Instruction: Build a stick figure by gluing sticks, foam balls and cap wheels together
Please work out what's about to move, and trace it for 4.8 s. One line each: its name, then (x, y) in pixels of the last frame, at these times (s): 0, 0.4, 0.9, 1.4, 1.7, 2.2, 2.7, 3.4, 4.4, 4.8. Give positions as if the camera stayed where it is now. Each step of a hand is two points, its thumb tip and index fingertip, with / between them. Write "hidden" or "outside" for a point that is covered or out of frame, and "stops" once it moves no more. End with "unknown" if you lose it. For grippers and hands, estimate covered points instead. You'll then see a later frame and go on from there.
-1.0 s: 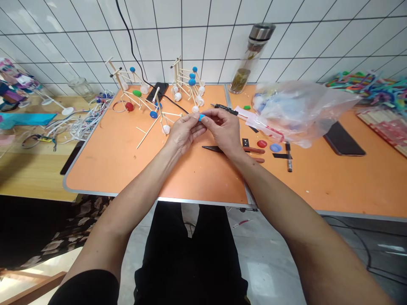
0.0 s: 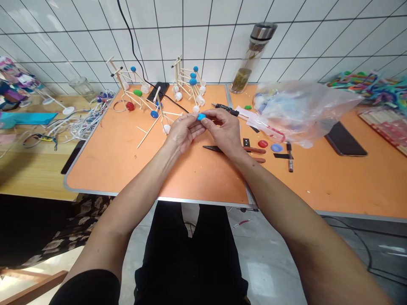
left hand: (199, 112)/(197, 116) (199, 109)/(199, 115) (202, 111)/(204, 117) (203, 115)/(206, 118) (200, 116)/(205, 117) (204, 111)/(205, 121) (200, 106)/(204, 120) (201, 106)/(204, 121) (206, 110)/(200, 111) (210, 109)/(204, 122)

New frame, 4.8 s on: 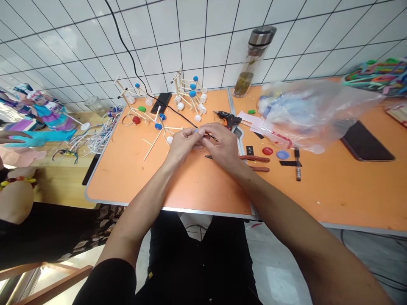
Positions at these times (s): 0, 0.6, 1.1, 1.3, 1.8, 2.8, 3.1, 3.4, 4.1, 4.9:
left hand: (208, 125)/(204, 135) (207, 126)/(204, 134) (203, 124)/(201, 125) (204, 125)/(201, 127) (202, 120)/(198, 134) (203, 127)/(203, 129) (201, 119)/(199, 133) (205, 120)/(200, 138) (201, 123)/(198, 133) (201, 122)/(198, 132)

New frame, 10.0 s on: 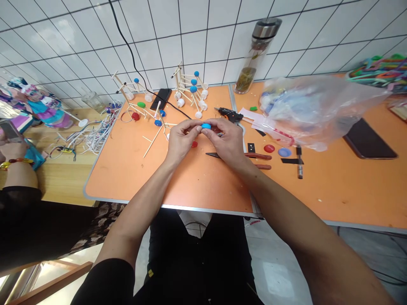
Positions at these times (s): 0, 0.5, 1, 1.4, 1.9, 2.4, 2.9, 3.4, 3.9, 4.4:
blue plastic bottle cap: (206, 126) (202, 129) (201, 127) (202, 130) (196, 129) (197, 129) (200, 128) (201, 128) stops
left hand: (205, 124)/(203, 125) (206, 118)/(201, 131) (204, 115)/(202, 129) (206, 120)/(201, 130) (208, 129)/(200, 130) (209, 128)/(201, 129) (202, 117)/(198, 128) (201, 117)/(199, 128) stops
right hand: (201, 129)/(200, 125) (200, 133)/(197, 127) (202, 131)/(200, 129) (200, 132)/(199, 130) (202, 136)/(197, 133) (203, 136)/(197, 132) (201, 133)/(195, 127) (201, 132)/(198, 126) stops

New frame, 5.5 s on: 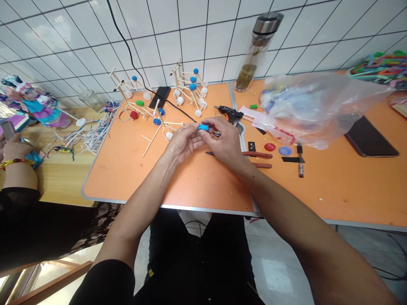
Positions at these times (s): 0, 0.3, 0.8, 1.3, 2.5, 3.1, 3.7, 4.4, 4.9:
left hand: (201, 123)/(201, 128) (204, 119)/(200, 120) (206, 121)/(200, 120) (206, 120)/(200, 125) (206, 119)/(207, 132) (204, 121)/(207, 129) (201, 116)/(203, 127) (214, 127)/(205, 130) (212, 123)/(205, 130)

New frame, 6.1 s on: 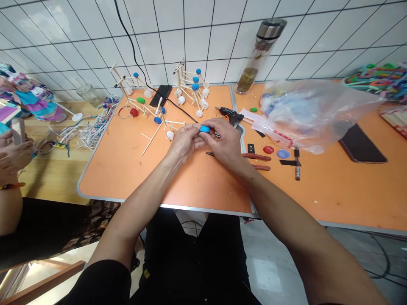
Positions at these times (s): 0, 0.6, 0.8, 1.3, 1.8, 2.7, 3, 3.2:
left hand: (202, 126)/(204, 129) (205, 123)/(202, 130) (204, 124)/(202, 130) (207, 121)/(205, 122) (207, 120)/(202, 123) (203, 121)/(201, 127) stops

